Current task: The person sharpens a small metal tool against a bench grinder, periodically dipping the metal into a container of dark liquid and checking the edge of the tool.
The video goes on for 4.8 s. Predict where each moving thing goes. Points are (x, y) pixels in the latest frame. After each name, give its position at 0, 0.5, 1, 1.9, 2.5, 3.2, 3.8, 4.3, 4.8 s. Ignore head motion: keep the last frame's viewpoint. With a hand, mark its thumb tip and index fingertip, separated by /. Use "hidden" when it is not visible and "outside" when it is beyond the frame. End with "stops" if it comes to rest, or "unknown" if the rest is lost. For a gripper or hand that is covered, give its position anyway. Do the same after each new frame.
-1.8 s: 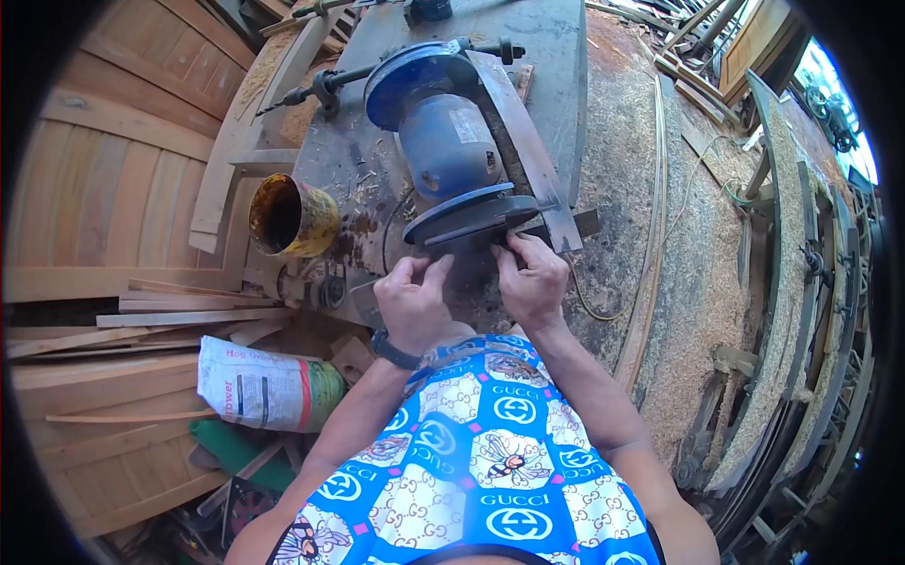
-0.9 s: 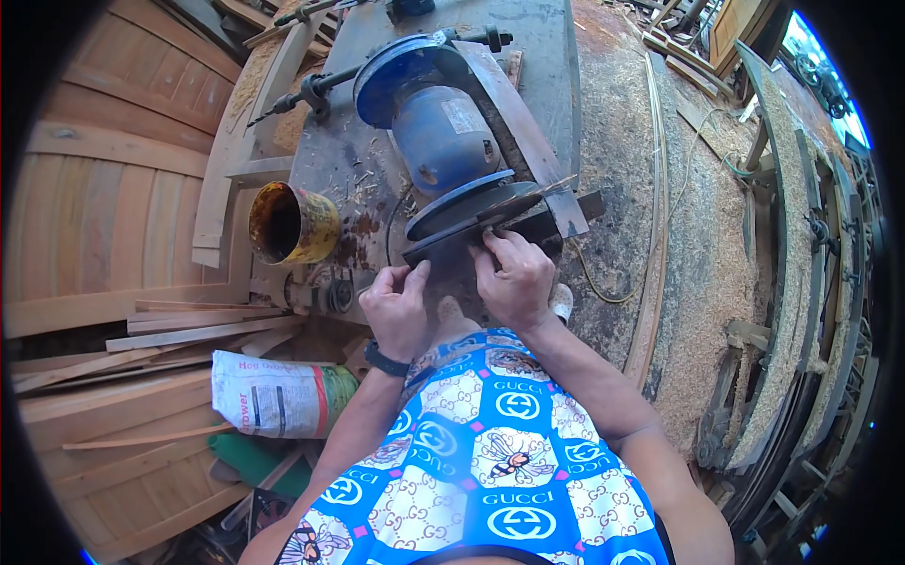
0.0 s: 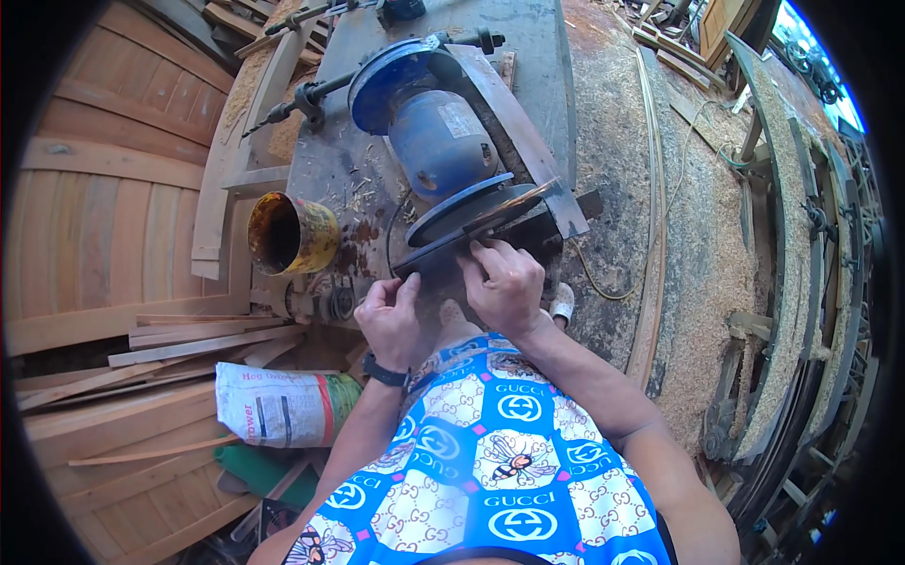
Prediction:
metal planer blade holder with blades: (433, 257) (420, 262) (490, 231) (489, 231) (467, 241) (451, 252) (438, 256) (419, 263) (400, 323)
left hand: (410, 277)/(404, 287) (400, 281)/(398, 289) (469, 253)/(457, 260) (468, 253)/(457, 262) (445, 263)/(435, 274) (429, 270)/(420, 282) (414, 275)/(408, 288) (397, 283)/(393, 291) (380, 342)/(360, 337)
right hand: (467, 257)/(472, 247) (457, 265)/(461, 252) (523, 239)/(528, 226) (521, 241)/(526, 227) (502, 249)/(505, 236) (485, 255)/(489, 244) (473, 259)/(477, 251) (452, 265)/(458, 257) (441, 318)/(440, 311)

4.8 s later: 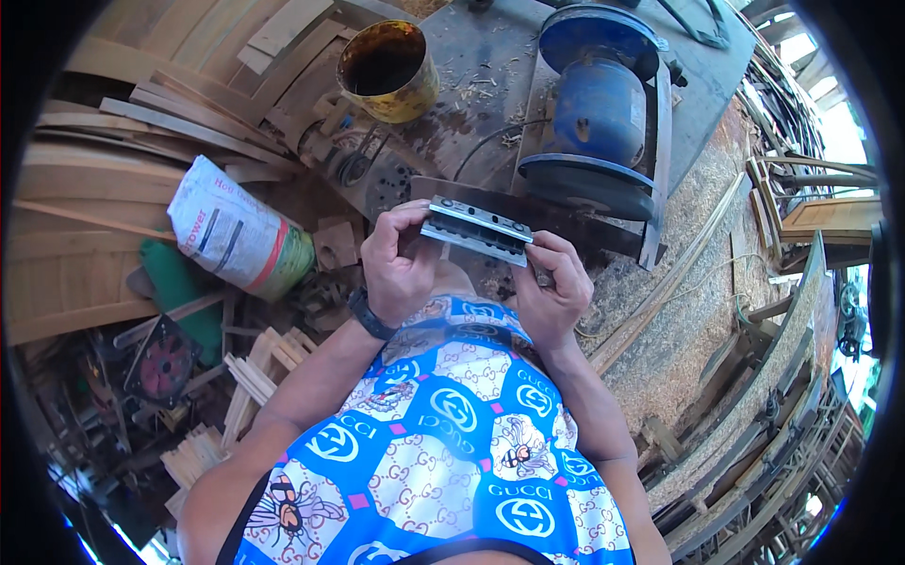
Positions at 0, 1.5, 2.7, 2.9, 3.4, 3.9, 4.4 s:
metal planer blade holder with blades: (477, 230) (452, 225) (454, 225) (457, 225) (459, 224) stops
left hand: (437, 234)/(424, 214) (422, 236)/(403, 221) (419, 235)/(401, 221) (418, 235)/(403, 221) (420, 234)/(406, 219) (423, 230)/(408, 215) (418, 226)/(405, 212)
right hand: (517, 253)/(528, 248) (490, 247)/(499, 239) (495, 244)/(503, 234) (501, 244)/(508, 233) stops

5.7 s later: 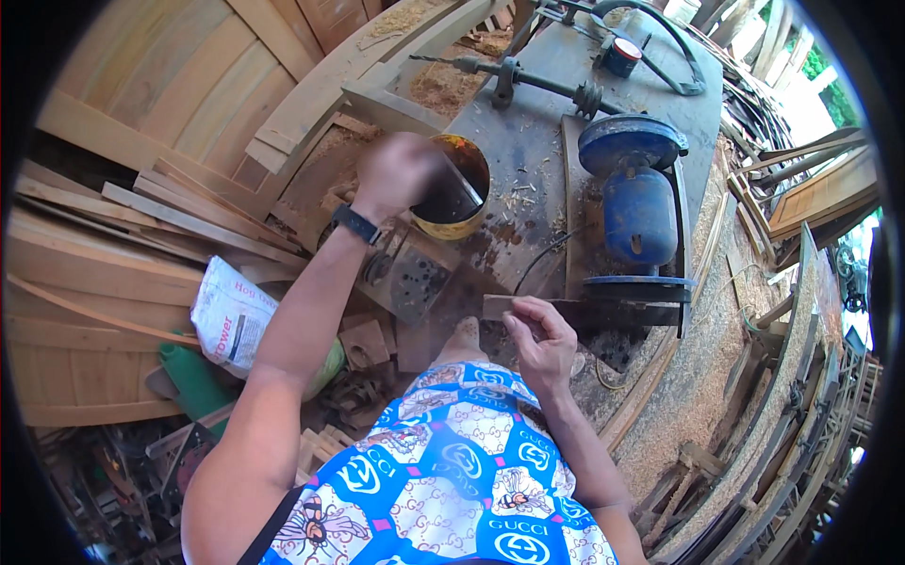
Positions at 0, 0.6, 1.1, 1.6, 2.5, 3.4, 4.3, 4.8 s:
metal planer blade holder with blades: (460, 186) hidden hidden (465, 160) (434, 178) (620, 347) (640, 309) (646, 303)
left hand: (429, 161)/(425, 153) (450, 186)/(444, 184) (463, 169)/(459, 154) (459, 169)/(462, 142) (409, 176)/(410, 176) (597, 358)/(590, 343) (628, 318)/(614, 311) (632, 311)/(618, 305)
right hand: (509, 319)/(515, 306) (535, 322)/(543, 313) (522, 314)/(528, 304) (519, 314)/(522, 304) (506, 315)/(512, 301) (642, 361)/(651, 350) (651, 322)/(658, 313) (660, 317)/(665, 307)

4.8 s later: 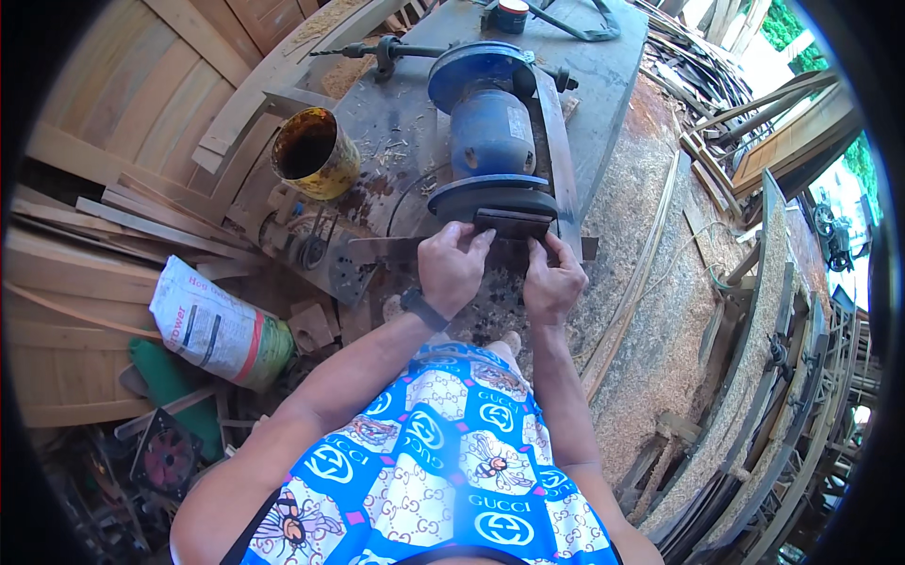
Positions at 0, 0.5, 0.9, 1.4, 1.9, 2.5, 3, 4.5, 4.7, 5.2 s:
metal planer blade holder with blades: (512, 225) (515, 221) (514, 219) (504, 219) (490, 219) (476, 223) (466, 225) (502, 225) (507, 224) (483, 226)
left hand: (489, 231)/(475, 230) (491, 230)/(480, 229) (490, 228)/(479, 229) (478, 229)/(464, 231) (465, 230)/(451, 235) (450, 232)/(444, 241) (448, 234)/(447, 239) (481, 231)/(485, 241) (487, 231)/(488, 239) (471, 231)/(477, 237)
right hand: (536, 240)/(545, 230) (539, 238)/(548, 227) (540, 234)/(549, 224) (530, 235)/(540, 225) (519, 235)/(531, 224) (508, 236)/(517, 227) (496, 237)/(505, 228) (529, 230)/(537, 220) (532, 231)/(541, 221) (514, 230)/(520, 220)

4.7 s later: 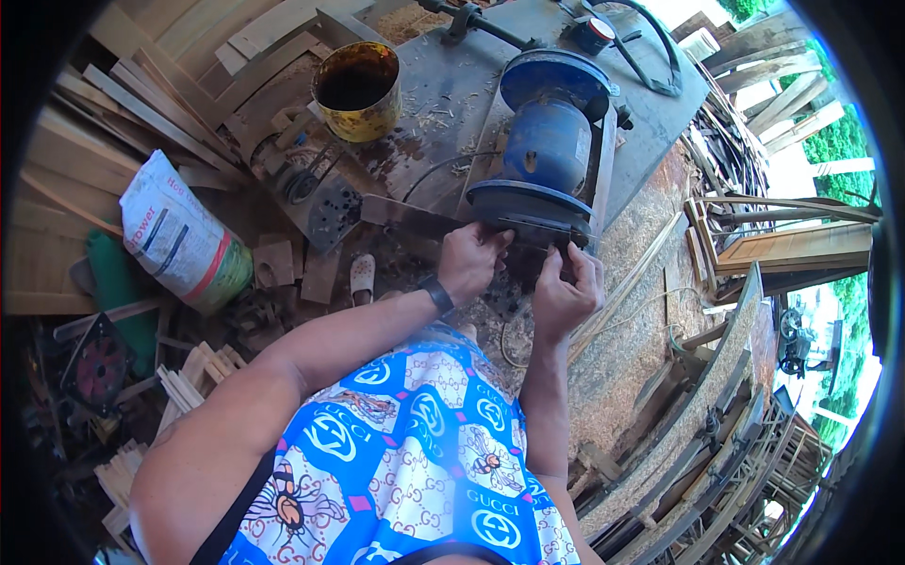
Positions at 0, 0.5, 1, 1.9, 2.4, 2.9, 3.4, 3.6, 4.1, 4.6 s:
metal planer blade holder with blades: (533, 233) (511, 226) (496, 220) (539, 232) (545, 233) (545, 234) (544, 236) (543, 236) (532, 229) (519, 222)
left hand: (509, 232)/(506, 239) (495, 226)/(496, 233) (477, 222)/(477, 230) (520, 234)/(502, 228) (525, 233)/(508, 229) (527, 236)/(511, 230) (528, 237)/(512, 232) (527, 237)/(511, 232) (511, 229)/(495, 230) (496, 222)/(475, 222)
right hand: (557, 249)/(569, 243) (542, 243)/(553, 236) (521, 238)/(534, 230) (553, 252)/(562, 248) (557, 254)/(566, 249) (558, 255)/(566, 251) (555, 257)/(561, 251) (554, 257)/(559, 251) (549, 253)/(555, 247) (540, 248)/(547, 241)

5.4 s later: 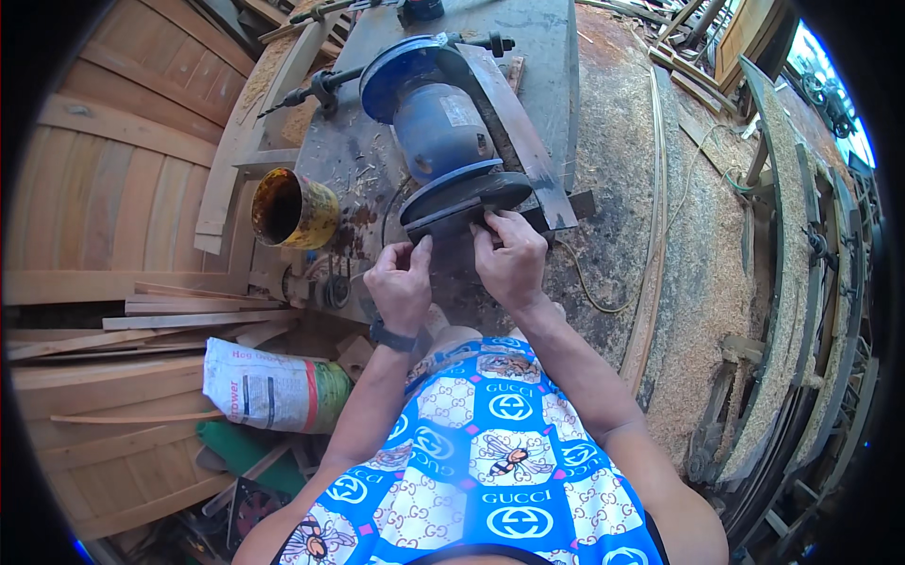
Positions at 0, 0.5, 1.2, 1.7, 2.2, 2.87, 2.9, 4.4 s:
metal planer blade holder with blades: (445, 222) (437, 227) (428, 231) (441, 225) (471, 214) (480, 213) (479, 213) (446, 231)
left hand: (426, 239)/(415, 250) (416, 243)/(409, 254) (406, 248)/(401, 257) (418, 242)/(412, 252) (451, 230)/(440, 243) (463, 229)/(450, 240) (461, 230)/(448, 241) (423, 247)/(417, 257)
right hand: (481, 227)/(486, 215) (471, 231)/(474, 220) (461, 234)/(465, 224) (475, 229)/(480, 218) (506, 220)/(511, 207) (517, 218)/(521, 206) (515, 219)/(520, 206) (479, 233)/(485, 220)

